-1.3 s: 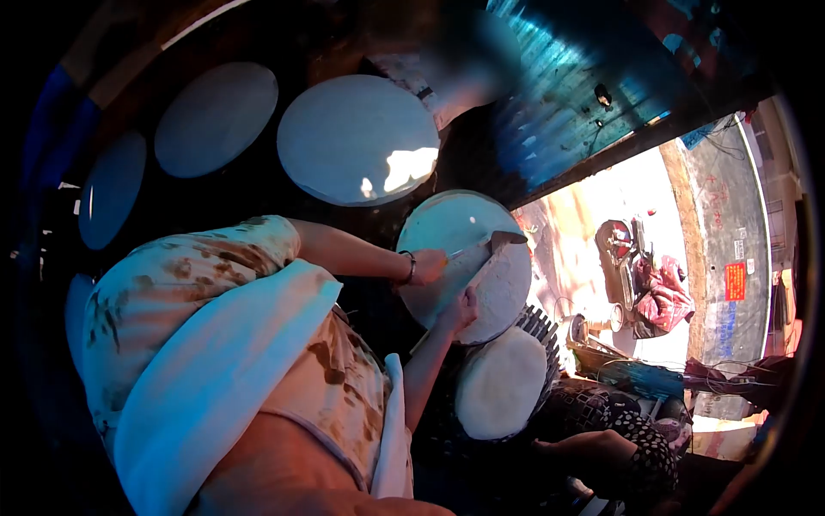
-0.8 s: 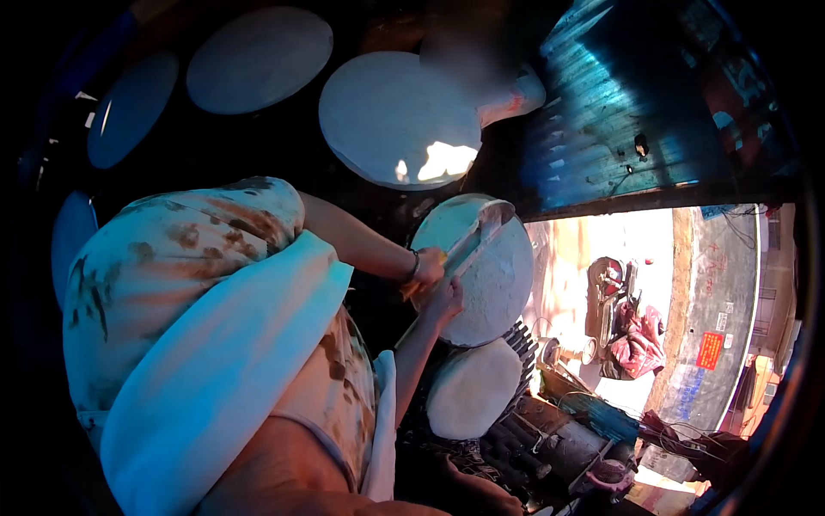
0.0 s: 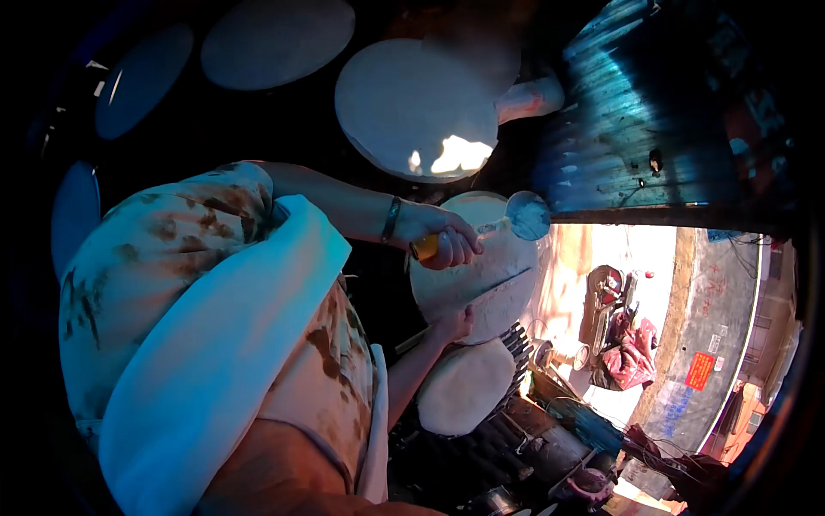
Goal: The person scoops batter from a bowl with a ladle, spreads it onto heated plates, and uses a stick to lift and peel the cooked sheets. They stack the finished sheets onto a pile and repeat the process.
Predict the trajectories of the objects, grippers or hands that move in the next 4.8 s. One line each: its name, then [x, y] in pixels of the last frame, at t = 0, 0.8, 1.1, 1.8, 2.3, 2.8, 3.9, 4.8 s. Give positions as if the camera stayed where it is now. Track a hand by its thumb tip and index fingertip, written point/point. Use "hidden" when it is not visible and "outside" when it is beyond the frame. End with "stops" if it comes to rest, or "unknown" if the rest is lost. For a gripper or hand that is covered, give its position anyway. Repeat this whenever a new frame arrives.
metal ladle with yellow handle: [482, 231] [356, 122] [372, 157] [396, 204] [333, 166] [217, 62] [272, 80] [243, 89]
long flat wooden stick: [469, 303] [488, 294] [489, 305] [490, 316] [442, 299] [441, 307] [482, 167] [443, 202]
left hand: [480, 237]/[475, 236] [338, 140]/[339, 145] [363, 173]/[362, 175] [386, 216]/[373, 223] [329, 168]/[313, 178] [221, 106]/[228, 102] [263, 104]/[270, 103] [241, 118]/[249, 113]
right hand: [466, 295]/[474, 296] [484, 298]/[490, 294] [484, 305]/[488, 304] [476, 326]/[494, 309] [421, 325]/[437, 303] [432, 299]/[444, 294] [472, 166]/[480, 156] [444, 183]/[465, 172]

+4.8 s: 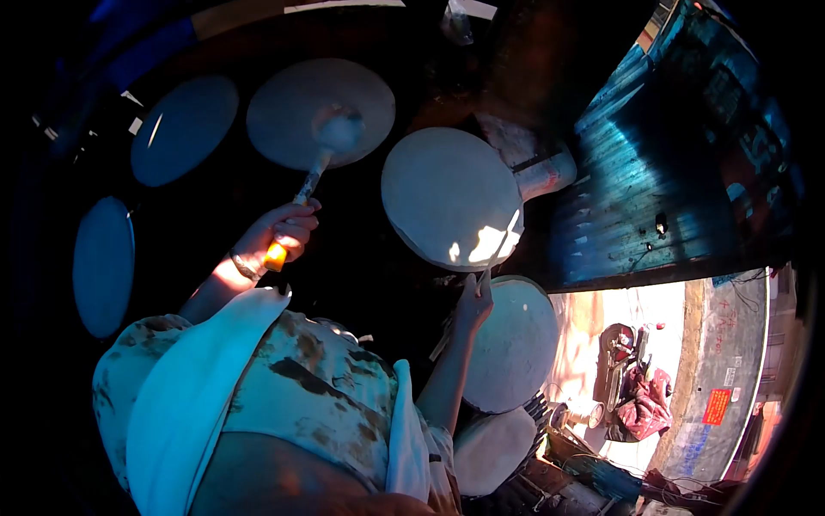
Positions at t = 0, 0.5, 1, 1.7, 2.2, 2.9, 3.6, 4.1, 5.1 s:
metal ladle with yellow handle: [312, 181] [357, 208] [502, 244] [481, 232] [476, 200] [305, 217] [301, 233] [342, 269] [119, 342]
long flat wooden stick: [478, 289] [483, 282] [494, 290] [477, 281] [500, 266] [482, 277] [473, 271] [469, 264] [244, 254]
left hand: [309, 209]/[318, 206] [364, 238]/[365, 238] [485, 260]/[482, 257] [476, 260]/[474, 254] [482, 213]/[468, 217] [296, 231]/[305, 234] [297, 255]/[308, 253] [341, 285]/[349, 284] [133, 351]/[133, 344]
right hand: [480, 272]/[497, 261] [468, 287]/[477, 278] [488, 297]/[493, 291] [479, 286]/[477, 276] [491, 273]/[499, 261] [479, 270]/[484, 266] [465, 262]/[469, 259] [464, 263]/[468, 256] [220, 274]/[222, 261]

